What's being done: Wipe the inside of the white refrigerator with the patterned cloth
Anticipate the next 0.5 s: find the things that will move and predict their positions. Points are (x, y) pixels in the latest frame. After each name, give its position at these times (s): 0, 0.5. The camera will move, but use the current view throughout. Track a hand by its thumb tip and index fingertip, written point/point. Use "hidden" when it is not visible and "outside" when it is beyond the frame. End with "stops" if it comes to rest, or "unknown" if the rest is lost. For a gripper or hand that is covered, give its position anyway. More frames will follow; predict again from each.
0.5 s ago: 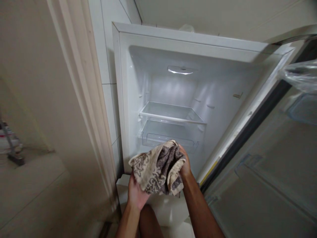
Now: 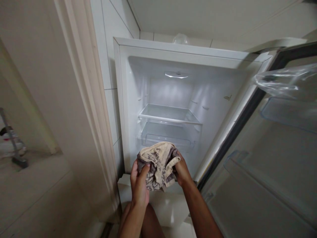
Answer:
brown and cream patterned cloth: (158, 165) (164, 168)
left hand: (150, 162)/(143, 155) (150, 164)/(154, 154)

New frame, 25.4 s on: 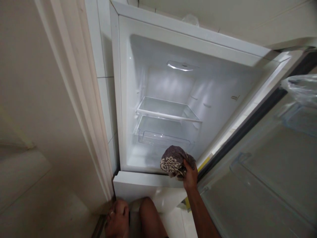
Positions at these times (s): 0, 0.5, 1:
brown and cream patterned cloth: (176, 162) (174, 154) (170, 174)
right hand: (183, 159)/(186, 157) (181, 150)/(184, 149) (178, 168)/(181, 166)

